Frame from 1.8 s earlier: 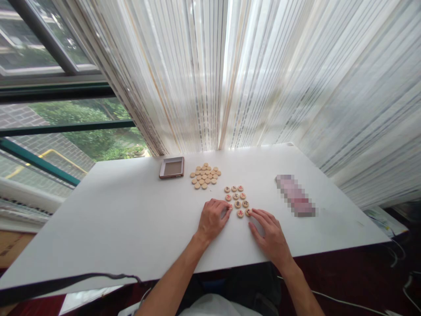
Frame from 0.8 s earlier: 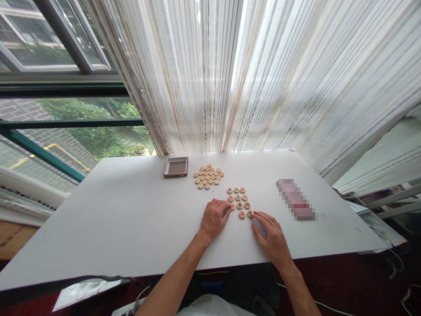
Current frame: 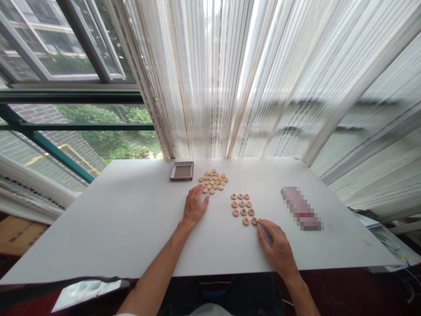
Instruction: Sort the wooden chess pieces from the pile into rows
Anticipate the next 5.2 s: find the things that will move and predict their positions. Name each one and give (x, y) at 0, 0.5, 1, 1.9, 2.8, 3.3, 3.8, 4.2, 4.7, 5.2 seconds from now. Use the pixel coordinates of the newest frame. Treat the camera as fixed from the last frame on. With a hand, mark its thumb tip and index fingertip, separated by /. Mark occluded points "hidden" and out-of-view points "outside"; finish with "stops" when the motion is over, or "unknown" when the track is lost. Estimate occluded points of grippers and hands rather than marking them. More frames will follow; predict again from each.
round wooden chess piece with red character: (221, 187) hidden hidden hidden (220, 235) (221, 235) (221, 238) (222, 236) (222, 238) (221, 240)
left hand: (207, 195)/(207, 186) (226, 198)/(228, 188) (223, 210)/(227, 199) (216, 238)/(221, 230) (221, 239)/(222, 232) (221, 240)/(224, 232) (223, 243)/(222, 236) (222, 242)/(224, 235) (224, 246)/(223, 240) (224, 246)/(223, 239)
right hand: (260, 230)/(258, 220) (261, 230)/(258, 219) (261, 229)/(258, 220) (233, 245)/(229, 237) (223, 237)/(221, 233) (224, 235)/(224, 236) (224, 235)/(224, 238) (221, 236)/(225, 237) (221, 235)/(226, 243) (225, 235)/(224, 241)

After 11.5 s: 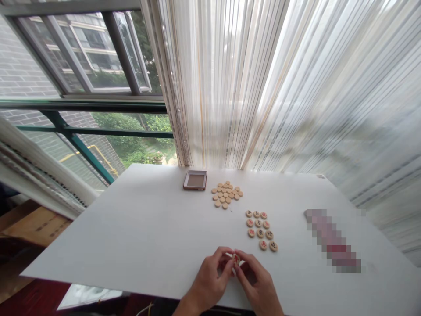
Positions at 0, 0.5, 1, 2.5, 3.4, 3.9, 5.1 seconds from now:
round wooden chess piece with red character: (236, 260) (236, 259) (233, 264) hidden (240, 214) stops
left hand: (235, 262)/(237, 256) (237, 266)/(237, 256) (236, 272)/(239, 262) (242, 266)/(245, 258) (241, 217)/(239, 212) (242, 215)/(241, 212) (240, 212)/(240, 210)
right hand: (238, 266)/(234, 253) (241, 266)/(236, 252) (236, 265)/(237, 262) (244, 258)/(247, 259) (268, 192)/(266, 193) (267, 195)/(266, 198) (250, 199)/(242, 189)

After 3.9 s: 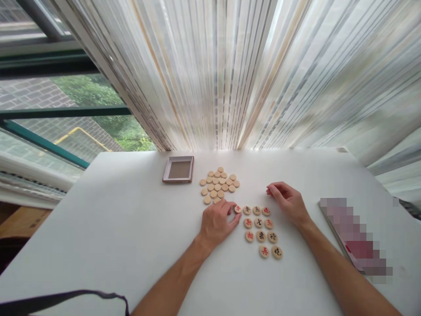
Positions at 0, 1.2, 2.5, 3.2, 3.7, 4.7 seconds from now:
round wooden chess piece: (236, 183) (237, 183) (254, 182) (255, 179) stops
left hand: (238, 214)/(236, 208) (234, 211)/(234, 207) (230, 209)/(231, 208) (229, 208)/(230, 206) (231, 209)/(231, 207) (232, 210)/(231, 208)
right hand: (271, 187)/(269, 189) (248, 194)/(237, 181) (255, 178)/(249, 179) (257, 178)/(252, 174) (257, 179)/(250, 176) (266, 176)/(255, 182)

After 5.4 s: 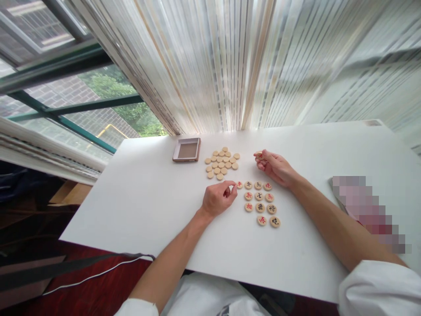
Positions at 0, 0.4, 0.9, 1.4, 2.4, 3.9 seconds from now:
left hand: (234, 188)/(235, 187) (234, 188)/(235, 186) (235, 187)/(235, 186) (230, 171)/(230, 171) (226, 166)/(227, 166) (232, 166)/(227, 166)
right hand: (264, 150)/(255, 157) (261, 152)/(255, 155) (257, 155)/(255, 157) stops

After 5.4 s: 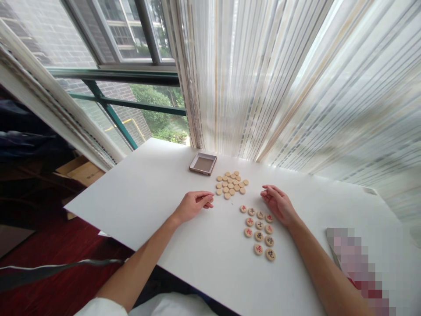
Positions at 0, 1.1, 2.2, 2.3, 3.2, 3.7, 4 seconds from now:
left hand: (213, 197)/(215, 195) (211, 226)/(218, 216) (210, 230)/(216, 223) (211, 230)/(214, 224) (210, 229)/(215, 228) (217, 235)/(216, 227) (216, 234)/(215, 229)
right hand: (269, 187)/(264, 186) (211, 222)/(214, 220) (211, 233)/(213, 226) (212, 234)/(213, 226) (210, 235)/(215, 230) stops

